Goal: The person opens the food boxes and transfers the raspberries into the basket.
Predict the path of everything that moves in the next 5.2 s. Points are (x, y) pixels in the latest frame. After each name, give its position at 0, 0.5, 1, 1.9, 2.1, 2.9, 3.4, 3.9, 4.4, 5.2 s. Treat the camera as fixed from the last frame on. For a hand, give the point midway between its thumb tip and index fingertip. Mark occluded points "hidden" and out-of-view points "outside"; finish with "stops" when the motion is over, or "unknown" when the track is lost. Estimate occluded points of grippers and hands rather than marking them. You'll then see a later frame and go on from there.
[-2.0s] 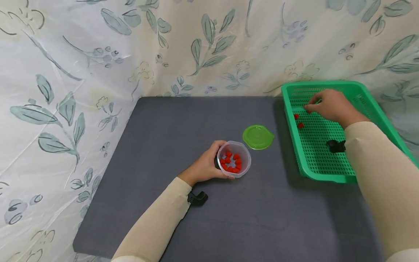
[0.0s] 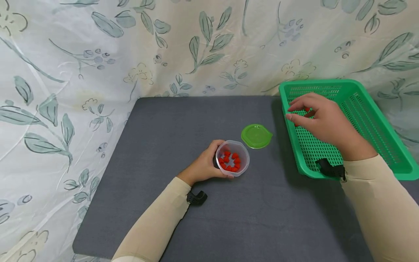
red raspberry: hidden hidden hidden hidden hidden (229, 161) (234, 155) (245, 144) (276, 125) (303, 101)
right hand: (290, 114) (278, 124) (255, 141) (233, 160) (231, 161) (231, 165) (236, 157) (246, 147) (276, 127) (305, 101)

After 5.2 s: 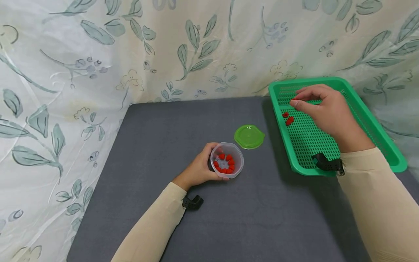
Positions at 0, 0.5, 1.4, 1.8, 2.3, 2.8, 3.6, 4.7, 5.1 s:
red raspberry: (293, 101) (294, 99) (288, 103) (292, 108) (295, 108) (305, 115) stops
right hand: (295, 101) (296, 98) (291, 103) (295, 106) (300, 105) (300, 99) (305, 100) (255, 142) (236, 149)

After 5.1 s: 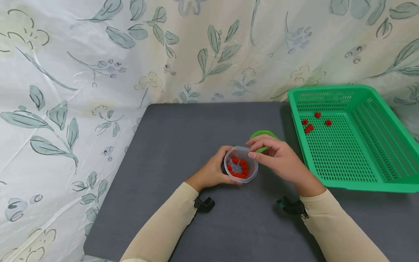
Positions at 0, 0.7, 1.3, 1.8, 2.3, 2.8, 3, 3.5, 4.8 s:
red raspberry: hidden hidden hidden hidden hidden hidden hidden (243, 160) (288, 135)
right hand: (253, 155) (245, 161) (237, 163) (240, 168) (241, 171) (242, 169) (243, 166) (246, 162) (293, 135)

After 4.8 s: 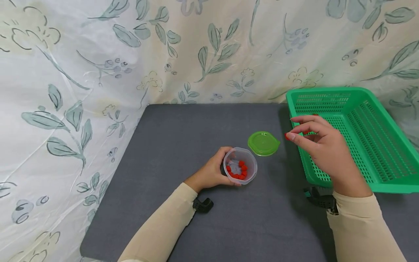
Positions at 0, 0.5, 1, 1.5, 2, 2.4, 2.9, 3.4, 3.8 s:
red raspberry: (288, 136) (315, 117) (319, 110) (318, 106) (316, 119) (317, 126) (317, 126) (317, 126) hidden
right hand: (292, 136) (319, 116) (323, 107) (321, 105) (322, 118) (326, 119) (328, 115) (324, 111) (307, 123)

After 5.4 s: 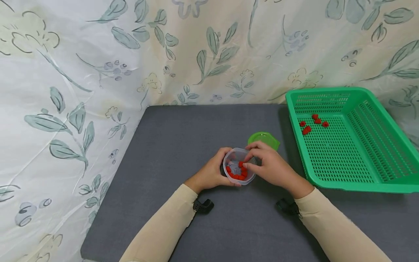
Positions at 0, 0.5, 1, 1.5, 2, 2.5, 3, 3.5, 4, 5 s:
red raspberry: (241, 164) (241, 164) (241, 167) (241, 166) (249, 159) (277, 139) (304, 118) (314, 112) (316, 113) (302, 132)
right hand: (246, 165) (243, 167) (242, 170) (242, 169) (250, 163) (279, 142) (304, 120) (315, 112) (316, 115) (322, 123)

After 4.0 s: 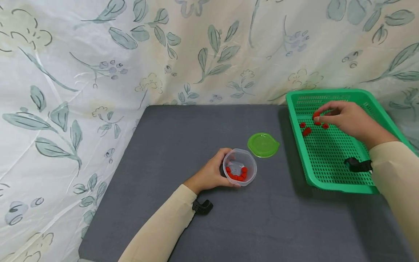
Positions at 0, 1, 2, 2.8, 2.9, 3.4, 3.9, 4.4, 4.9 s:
red raspberry: (316, 115) (303, 134) stops
right hand: (316, 116) (322, 125) (311, 129) (271, 165) (264, 170) (244, 177) (237, 180) (237, 183) (238, 187)

